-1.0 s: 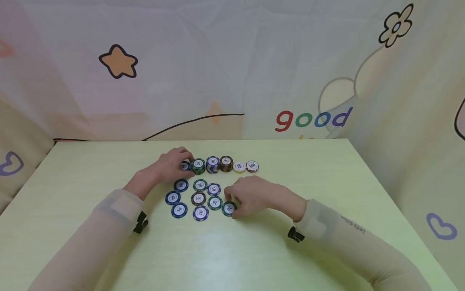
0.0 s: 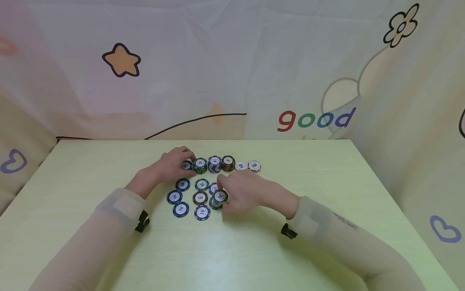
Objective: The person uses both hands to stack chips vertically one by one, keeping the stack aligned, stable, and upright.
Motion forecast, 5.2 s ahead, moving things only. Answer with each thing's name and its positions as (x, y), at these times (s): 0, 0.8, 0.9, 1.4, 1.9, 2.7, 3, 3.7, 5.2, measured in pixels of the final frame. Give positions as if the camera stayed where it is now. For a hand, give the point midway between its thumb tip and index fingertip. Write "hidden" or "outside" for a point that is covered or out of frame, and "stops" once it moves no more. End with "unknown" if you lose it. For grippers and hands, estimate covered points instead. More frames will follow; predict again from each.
green poker chip: (221, 196) (204, 172) (202, 170) (200, 167) (200, 163) stops
green poker chip: (217, 204) (217, 204) (217, 204) (217, 204) (217, 204) (217, 204) (217, 204) (216, 202) (204, 170)
right hand: (224, 194) (209, 172) (208, 170) (206, 167) (207, 167) (208, 164) (213, 177) (217, 200) (208, 170)

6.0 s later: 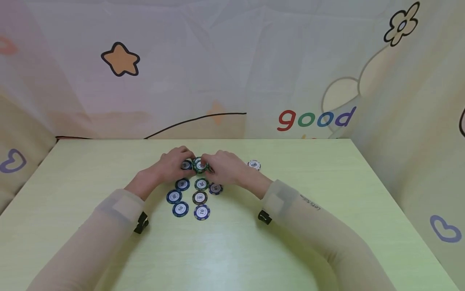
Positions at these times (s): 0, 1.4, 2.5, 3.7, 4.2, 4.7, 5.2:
purple poker chip: (216, 188) (216, 188) (215, 188) (218, 168) (217, 162) stops
left hand: (199, 166) (199, 165) (214, 164) stops
right hand: (208, 168) (213, 173) (219, 186) (225, 168) (222, 162) stops

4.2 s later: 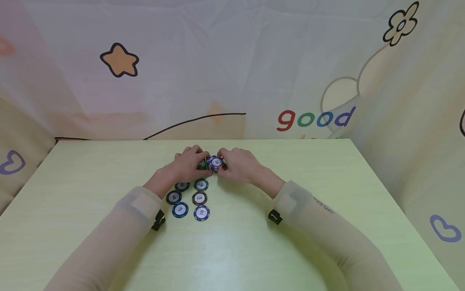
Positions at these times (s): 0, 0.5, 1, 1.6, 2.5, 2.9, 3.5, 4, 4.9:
purple poker chip: (201, 213) (201, 213) (201, 213) (201, 213) (201, 213) (201, 213) (202, 212) (204, 213) (206, 163)
left hand: (214, 163) (214, 164) (214, 163) (213, 164) (209, 165) (210, 195) (208, 212) (210, 209) (212, 163)

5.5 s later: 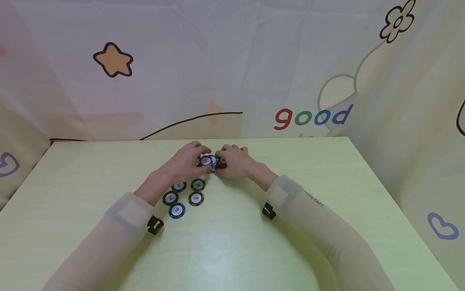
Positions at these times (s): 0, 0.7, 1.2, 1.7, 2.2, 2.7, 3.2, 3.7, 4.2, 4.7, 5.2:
brown poker chip: (196, 198) (196, 198) (196, 198) (196, 198) (196, 198) (196, 198) (197, 198) (197, 201) (199, 200) (214, 178) (221, 166)
left hand: (213, 159) (210, 162) (213, 162) (214, 161) (210, 164) (206, 186) (203, 198) (202, 203) (202, 199) (218, 179) (225, 166)
right hand: (217, 164) (217, 164) (217, 164) (218, 164) (220, 163) (227, 163) stops

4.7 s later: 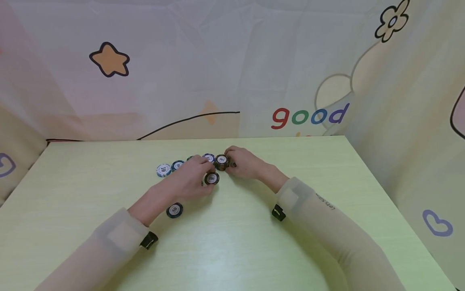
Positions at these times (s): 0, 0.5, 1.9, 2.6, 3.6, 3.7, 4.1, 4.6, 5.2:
brown poker chip: (211, 178) (218, 165) (222, 159) (222, 159) (222, 158) (222, 158) (222, 158) hidden hidden
left hand: (216, 179) (223, 165) (225, 157) (225, 156) (213, 158) (209, 160) (199, 180) (201, 187) (201, 186)
right hand: (228, 164) (228, 163) (228, 162) (228, 163) (227, 162) (226, 162) (218, 159) (210, 160) (208, 160)

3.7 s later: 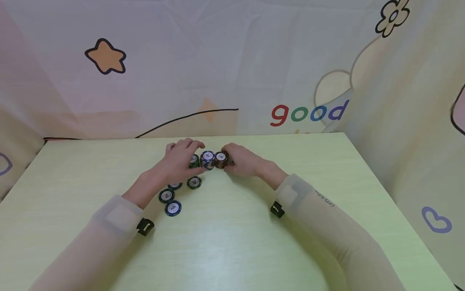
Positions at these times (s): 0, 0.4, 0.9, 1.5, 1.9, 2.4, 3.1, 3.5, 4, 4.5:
green poker chip: (194, 183) (194, 183) (195, 183) (196, 183) (196, 183) (196, 184) (186, 167) (189, 162) (191, 159) (192, 158)
left hand: (208, 158) (198, 179) (200, 185) (199, 185) (200, 185) (199, 184) (190, 168) (193, 162) (196, 159) (194, 156)
right hand: (225, 160) (217, 157) (209, 158) (207, 158) (206, 158) (204, 157) (202, 162) stops

